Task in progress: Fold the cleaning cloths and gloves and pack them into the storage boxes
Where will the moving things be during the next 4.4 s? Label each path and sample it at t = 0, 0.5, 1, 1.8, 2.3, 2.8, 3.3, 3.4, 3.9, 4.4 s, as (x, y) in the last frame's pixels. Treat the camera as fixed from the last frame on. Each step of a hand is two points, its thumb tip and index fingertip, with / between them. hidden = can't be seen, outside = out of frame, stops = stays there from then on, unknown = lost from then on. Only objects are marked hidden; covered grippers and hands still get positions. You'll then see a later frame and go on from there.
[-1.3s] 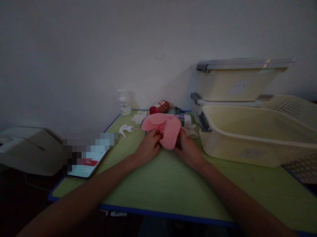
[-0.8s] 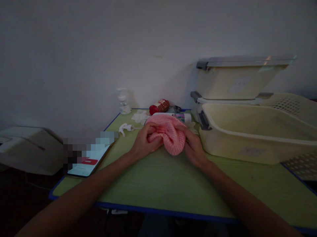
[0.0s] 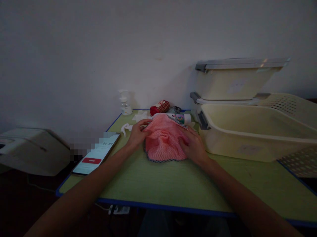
pink cleaning cloth: (165, 138) (171, 146) (172, 193) (168, 187) (170, 173) (171, 170) stops
white rubber glove: (192, 129) (192, 129) (192, 129) (192, 129) (192, 129) (170, 129) (183, 128) (183, 128) (171, 114) (170, 114)
left hand: (152, 131)/(152, 121) (140, 126)/(134, 123) (106, 163)/(101, 169) (157, 174)/(166, 160) (167, 160)/(169, 140) (166, 160)/(168, 142) stops
right hand: (182, 137)/(174, 125) (196, 138)/(185, 126) (225, 158)/(203, 157) (173, 175)/(171, 156) (166, 158)/(168, 140) (175, 135)/(171, 134) (170, 132)/(167, 130) (170, 130)/(167, 127) (175, 110)/(172, 106) (174, 115)/(168, 106)

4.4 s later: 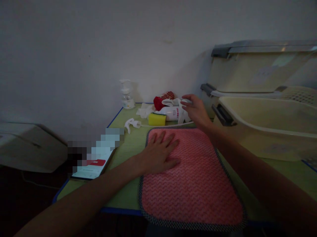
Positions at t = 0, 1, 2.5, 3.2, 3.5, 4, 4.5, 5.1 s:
white rubber glove: (179, 108) (197, 110) stops
white spray pump head with tube: (133, 124) (133, 124) (146, 110) (149, 111) stops
yellow and green sponge: (157, 119) (157, 119) (157, 119) (162, 119) (170, 122) (184, 121) (184, 123) (187, 121)
right hand: (187, 108)/(180, 98) (180, 146)/(180, 132) stops

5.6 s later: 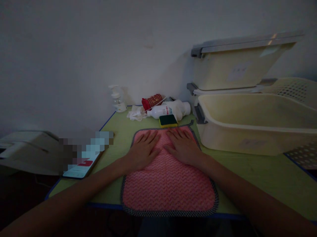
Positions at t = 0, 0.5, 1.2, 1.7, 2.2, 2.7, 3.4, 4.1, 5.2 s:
pink cleaning cloth: (167, 166) (168, 165) (166, 162) (164, 163) (163, 163) (165, 163) (166, 169) (163, 176) (166, 164)
left hand: (159, 149)/(159, 136) (154, 146)/(154, 132) (162, 170)/(164, 150) (148, 177)/(153, 153) (158, 181)/(161, 155) (156, 184)/(163, 159) (131, 207)/(156, 188) (120, 210)/(139, 196) (143, 142)/(144, 147)
right hand: (164, 144)/(166, 132) (167, 144)/(170, 130) (163, 163)/(160, 147) (174, 172)/(173, 150) (175, 171)/(166, 153) (171, 188)/(166, 162) (205, 211)/(179, 176) (209, 192)/(199, 194) (191, 143)/(186, 146)

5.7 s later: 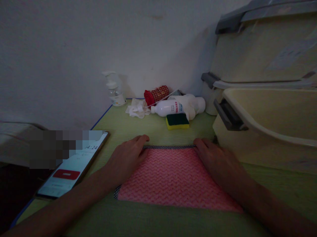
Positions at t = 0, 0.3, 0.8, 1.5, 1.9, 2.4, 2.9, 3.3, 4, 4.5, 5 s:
pink cleaning cloth: (174, 178) (174, 177) (173, 175) (174, 173) (179, 170) (177, 172) (175, 166) (162, 165) (159, 165) (156, 153) (156, 157)
left hand: (145, 148)/(147, 144) (139, 146)/(145, 142) (136, 144)/(141, 147) (148, 154)/(158, 149) (167, 170)/(170, 149) (169, 174)/(171, 150) (158, 158)/(166, 140) (149, 144)/(154, 128) (166, 144)/(166, 135) (182, 186)/(181, 188) (176, 170)/(174, 178)
right hand: (206, 151)/(198, 152) (207, 150)/(198, 151) (207, 150)/(197, 149) (202, 154)/(183, 142) (173, 176)/(163, 152) (192, 183)/(188, 154) (193, 205)/(190, 159) (192, 176)/(189, 177) (192, 160)/(184, 168) (199, 171)/(195, 179) (193, 180)/(196, 186)

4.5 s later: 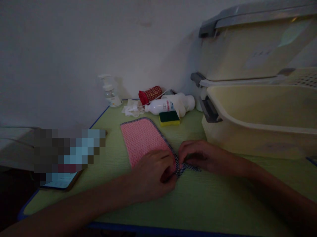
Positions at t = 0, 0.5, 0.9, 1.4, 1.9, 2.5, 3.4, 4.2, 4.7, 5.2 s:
pink cleaning cloth: (148, 146) (147, 149) (146, 149) (147, 149) (147, 148) (148, 149) (148, 149) (149, 149) (150, 151) (152, 159)
left hand: (171, 175)/(169, 176) (164, 159)/(161, 166) (163, 156)/(160, 164) (172, 172)/(175, 180) (179, 188)/(179, 167) (178, 196)/(176, 158) (175, 186)/(178, 157) (174, 181)/(176, 155) (176, 186)/(179, 155) (173, 169)/(175, 148)
right hand: (185, 160)/(181, 167) (180, 168)/(182, 173) (177, 167)/(178, 170) (181, 164)/(181, 165) (181, 163)/(182, 169) (180, 167)/(180, 170) (187, 171)/(184, 176) (182, 171)/(183, 178) (177, 172)/(184, 176) (188, 150)/(188, 156)

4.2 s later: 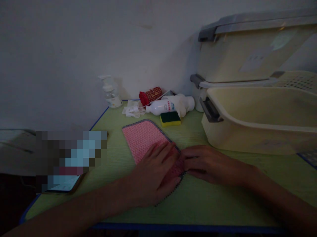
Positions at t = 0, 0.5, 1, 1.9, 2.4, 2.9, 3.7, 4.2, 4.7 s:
pink cleaning cloth: (152, 149) (153, 151) (156, 159) (162, 159) (159, 156) (159, 158) (154, 151) (160, 157) (162, 154)
left hand: (178, 179)/(179, 154) (180, 184)/(181, 155) (178, 168)/(178, 147) (153, 151)/(153, 135) (144, 145)/(145, 132) (134, 136)/(130, 136) (134, 121)/(131, 123) (149, 126)/(146, 127) (181, 163)/(175, 168)
right hand: (186, 170)/(187, 176) (181, 171)/(188, 174) (190, 149)/(191, 155) (168, 164)/(170, 141) (168, 164)/(170, 140) (174, 158)/(173, 142) (185, 157)/(180, 159) (185, 163)/(187, 162) (186, 165)/(185, 167)

